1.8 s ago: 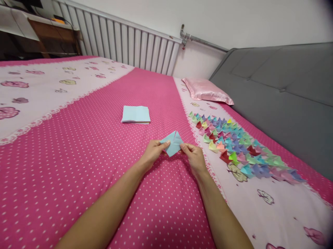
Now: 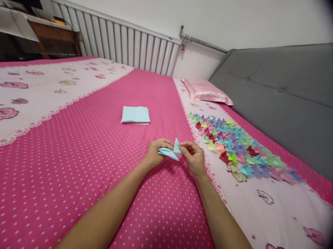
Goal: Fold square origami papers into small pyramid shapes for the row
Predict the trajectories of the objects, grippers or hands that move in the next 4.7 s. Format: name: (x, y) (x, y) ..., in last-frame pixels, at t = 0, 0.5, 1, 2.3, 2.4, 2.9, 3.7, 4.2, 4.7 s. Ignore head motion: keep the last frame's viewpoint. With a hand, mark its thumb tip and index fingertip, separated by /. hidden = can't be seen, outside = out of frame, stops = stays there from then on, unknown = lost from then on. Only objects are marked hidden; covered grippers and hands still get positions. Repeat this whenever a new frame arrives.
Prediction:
light blue folded origami paper: (172, 150) (173, 146) (170, 143) (172, 146) (172, 146) (168, 145) (168, 145) (174, 145) (175, 149)
left hand: (175, 153)/(177, 152) (178, 151)/(176, 150) (176, 148)/(175, 145) (175, 149)/(174, 146) (175, 149)/(174, 146) (176, 150)/(174, 150) (177, 149)/(175, 149) (173, 144)/(172, 143) (170, 145)/(172, 145)

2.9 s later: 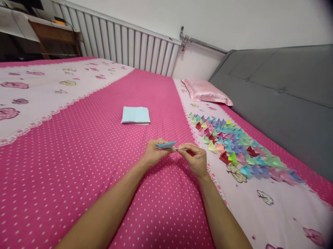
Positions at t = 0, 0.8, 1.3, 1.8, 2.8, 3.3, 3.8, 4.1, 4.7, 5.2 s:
light blue folded origami paper: (169, 145) (168, 145) (174, 146) (175, 149) (176, 148) (175, 150) (178, 150) (178, 149) (175, 149) (175, 150)
left hand: (176, 150)/(174, 150) (177, 149)/(175, 150) (173, 145)/(173, 143) (170, 146)/(172, 146) (175, 152)/(171, 149) (176, 150)/(177, 151) (175, 147)/(174, 146) (175, 147)/(171, 147) (175, 146)/(169, 148) (174, 145)/(170, 145)

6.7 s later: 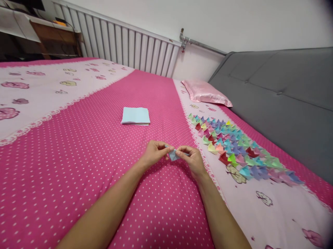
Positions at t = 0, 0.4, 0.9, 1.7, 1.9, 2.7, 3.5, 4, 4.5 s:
light blue folded origami paper: (173, 154) (173, 151) (172, 146) (169, 145) (169, 145) (177, 151) (178, 150) (171, 156) (167, 158)
left hand: (174, 148)/(173, 153) (177, 153)/(176, 154) (172, 149)/(174, 150) (170, 146)/(172, 146) (170, 146)/(172, 145) (172, 153)/(177, 145) (181, 154)/(178, 149) (166, 154)/(172, 152) (164, 158)/(166, 152)
right hand: (177, 152)/(177, 153) (177, 150)/(178, 151) (180, 148)/(179, 148) (176, 153)/(174, 148) (176, 153)/(174, 148) (177, 150)/(174, 151) (179, 152)/(176, 153) (177, 155)/(170, 147) (171, 157)/(165, 154)

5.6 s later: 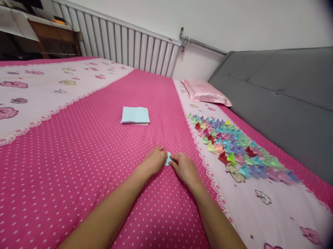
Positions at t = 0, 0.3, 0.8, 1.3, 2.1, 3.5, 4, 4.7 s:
left hand: (166, 160)/(167, 163) (168, 162)/(170, 155) (168, 163)/(168, 152) (161, 157)/(168, 152) (163, 161)/(169, 161) (167, 158)/(166, 162) (166, 156)/(165, 160) (164, 155)/(163, 156)
right hand: (171, 162)/(170, 159) (169, 163)/(169, 159) (169, 162)/(168, 154) (174, 160)/(168, 151) (174, 164)/(171, 159) stops

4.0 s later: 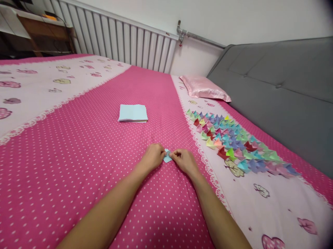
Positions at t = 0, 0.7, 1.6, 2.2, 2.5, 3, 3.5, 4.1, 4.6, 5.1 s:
light blue folded origami paper: (167, 156) (167, 155) (166, 155) (166, 155) (166, 155) (166, 155) (175, 143) (170, 147) (170, 145) (170, 144)
left hand: (165, 153)/(164, 158) (162, 153)/(162, 153) (161, 154)/(159, 155) (158, 154)/(158, 155) (159, 155)/(159, 156) (160, 155)/(160, 155) (178, 150)/(175, 147) (169, 150)/(164, 154) (173, 148)/(171, 150) (173, 147)/(171, 149)
right hand: (171, 153)/(171, 157) (168, 154)/(171, 157) (168, 156)/(170, 155) (172, 157)/(169, 154) (176, 157)/(170, 154) (167, 153)/(168, 146) (176, 145)/(177, 142) (174, 147)/(175, 145) (174, 147)/(173, 146) (174, 146)/(177, 141)

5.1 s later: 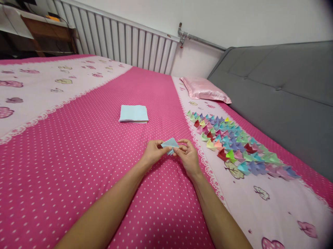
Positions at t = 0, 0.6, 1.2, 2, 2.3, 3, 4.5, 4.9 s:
left hand: (173, 148)/(171, 150) (173, 147)/(173, 142) (175, 146)/(175, 146) (172, 144)/(175, 138) (173, 145)/(176, 139) (172, 144)/(176, 144) stops
right hand: (174, 148)/(177, 142) (179, 146)/(178, 144) (177, 147)/(175, 145) (178, 145)/(177, 144) (178, 145)/(181, 144) (177, 145)/(177, 142) (181, 143)/(181, 142) (180, 144)/(180, 142)

